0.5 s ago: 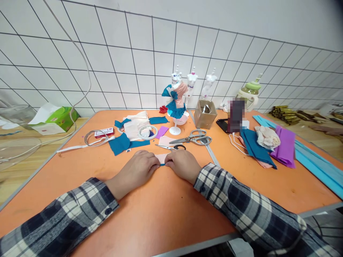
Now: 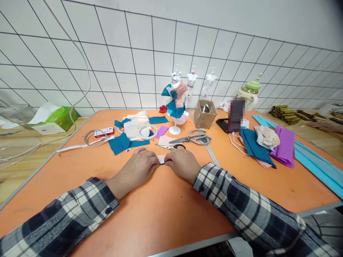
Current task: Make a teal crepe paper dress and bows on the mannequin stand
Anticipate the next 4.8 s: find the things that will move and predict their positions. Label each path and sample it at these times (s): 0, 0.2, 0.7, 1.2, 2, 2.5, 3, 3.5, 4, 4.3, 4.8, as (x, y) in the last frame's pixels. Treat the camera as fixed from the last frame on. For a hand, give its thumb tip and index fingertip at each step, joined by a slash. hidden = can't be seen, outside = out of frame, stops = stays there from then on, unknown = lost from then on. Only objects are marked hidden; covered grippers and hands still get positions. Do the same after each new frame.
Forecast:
teal and peach crepe paper bow piece: (162, 161) (162, 161) (162, 163) (162, 163) (160, 162) (160, 159) (160, 155) (161, 158) (156, 152) (154, 151) (157, 154)
left hand: (157, 163)/(158, 168) (156, 163)/(159, 166) (157, 163)/(159, 167) (157, 163)/(160, 164) (162, 165)/(162, 157) (156, 160)/(158, 163) (149, 157)/(156, 157) (154, 160)/(158, 162) (152, 156)/(153, 159) (153, 154)/(154, 157) (155, 158)/(156, 162)
right hand: (167, 162)/(166, 163) (167, 162)/(166, 163) (167, 162)/(167, 163) (167, 162)/(165, 157) (165, 158)/(164, 158) (170, 154)/(163, 150) (166, 160)/(163, 139) (164, 158)/(162, 158) (199, 136)/(194, 136) (194, 141)/(192, 141) (192, 137)/(190, 138)

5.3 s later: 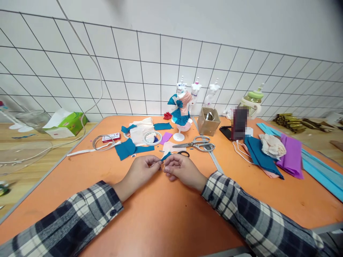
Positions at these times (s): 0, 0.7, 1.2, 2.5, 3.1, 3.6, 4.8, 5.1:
teal and peach crepe paper bow piece: (163, 158) (167, 162) (168, 162) (169, 161) (169, 181) (172, 186) (166, 158) (166, 158)
left hand: (161, 162)/(162, 168) (163, 167)/(166, 170) (164, 167)/(167, 170) (164, 164)/(166, 170) (160, 176)/(164, 180) (165, 184)/(166, 188) (161, 162)/(162, 164) (161, 162)/(162, 164)
right hand: (162, 171)/(166, 165) (161, 168)/(165, 164) (162, 165)/(166, 165) (163, 166)/(167, 165) (166, 179)/(166, 170) (167, 179)/(164, 174) (165, 164)/(164, 167) (164, 166)/(165, 167)

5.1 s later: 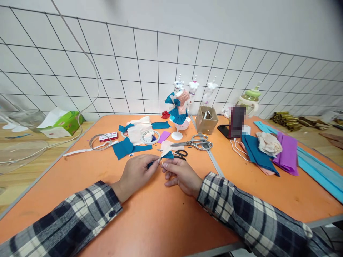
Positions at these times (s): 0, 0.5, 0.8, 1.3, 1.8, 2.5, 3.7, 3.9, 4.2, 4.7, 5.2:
teal and peach crepe paper bow piece: (163, 157) (164, 158) (165, 160) (169, 191) (169, 180) (167, 179) (163, 165) (158, 159) (163, 163) (166, 166) (166, 168)
left hand: (159, 161)/(160, 163) (159, 162)/(160, 163) (159, 163)/(161, 165) (157, 184)/(162, 189) (159, 174)/(163, 176) (160, 176)/(161, 178) (162, 164)/(159, 173) (157, 158)/(156, 166) (162, 162)/(159, 170) (163, 166)/(159, 176) (164, 166)/(159, 177)
right hand: (162, 165)/(162, 166) (161, 166)/(161, 166) (161, 168)/(164, 167) (166, 173)/(167, 175) (163, 173)/(165, 176) (166, 173)/(165, 172) (167, 168)/(164, 170) (167, 166)/(159, 162) (169, 164)/(162, 155) (167, 171)/(165, 167) (168, 169)/(165, 168)

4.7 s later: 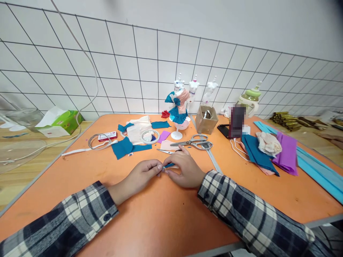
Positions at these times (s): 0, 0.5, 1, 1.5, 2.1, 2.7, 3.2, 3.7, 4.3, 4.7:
teal and peach crepe paper bow piece: (166, 166) (166, 168) (168, 165) (165, 165) (165, 170) (163, 159) (162, 169) (164, 167) (161, 170) (161, 161)
left hand: (163, 166)/(158, 176) (163, 166)/(159, 177) (165, 169)/(162, 179) (166, 170)/(164, 172) (165, 173)/(161, 176) (165, 173)/(159, 143) (164, 171)/(160, 172) (163, 166)/(159, 176) (164, 171)/(164, 175) (159, 163)/(159, 170)
right hand: (166, 171)/(164, 167) (167, 169)/(165, 168) (168, 167)/(166, 162) (167, 165)/(166, 163) (161, 181)/(160, 163) (170, 162)/(168, 161) (165, 171)/(163, 156) (166, 167)/(162, 157) (165, 167)/(163, 169) (178, 156)/(177, 153)

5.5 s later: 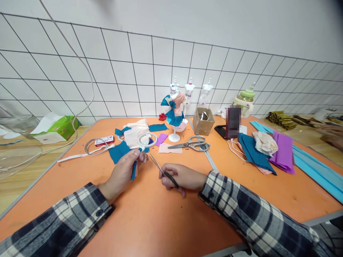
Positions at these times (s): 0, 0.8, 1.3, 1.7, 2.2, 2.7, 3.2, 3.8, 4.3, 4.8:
teal and peach crepe paper bow piece: (140, 153) (149, 158) (150, 158) (150, 158) (149, 157) (149, 158) (148, 160) stops
left hand: (140, 151)/(142, 162) (150, 158)/(151, 167) (150, 158)/(151, 167) (151, 159)/(151, 168) (149, 159)/(151, 167) (149, 159)/(148, 170) (149, 159)/(147, 170) (149, 158)/(147, 170) (152, 159)/(147, 171) (152, 161)/(147, 172)
right hand: (160, 183)/(160, 178) (156, 187)/(157, 179) (157, 186)/(158, 179) (156, 187)/(158, 179) (158, 189)/(159, 179) (157, 190)/(160, 180) (158, 189)/(160, 180) (157, 187)/(160, 180) stops

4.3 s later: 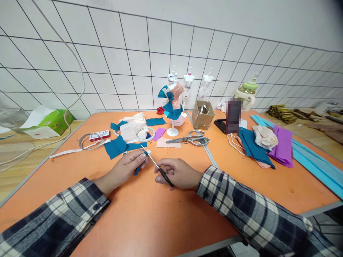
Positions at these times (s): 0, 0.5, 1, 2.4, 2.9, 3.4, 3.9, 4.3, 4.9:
teal and peach crepe paper bow piece: (146, 154) (147, 155) (147, 157) (155, 160) (152, 158) (156, 158) (161, 164) (158, 159) (159, 162)
small black-handled scissors: (160, 170) (160, 170) (161, 170) (170, 157) (165, 153) stops
left hand: (148, 155)/(144, 166) (148, 156)/(144, 168) (147, 158)/(143, 169) (149, 156)/(150, 154) (155, 160)/(154, 161) (152, 156)/(151, 147) (155, 166)/(161, 162) (159, 172)/(161, 153) (150, 165)/(157, 168)
right hand: (154, 181)/(156, 175) (154, 181)/(156, 174) (154, 183)/(157, 175) (171, 163)/(173, 155) (158, 169)/(155, 157) (164, 161)/(162, 158) (160, 172)/(156, 161) (163, 164)/(160, 163) (162, 163)/(161, 160)

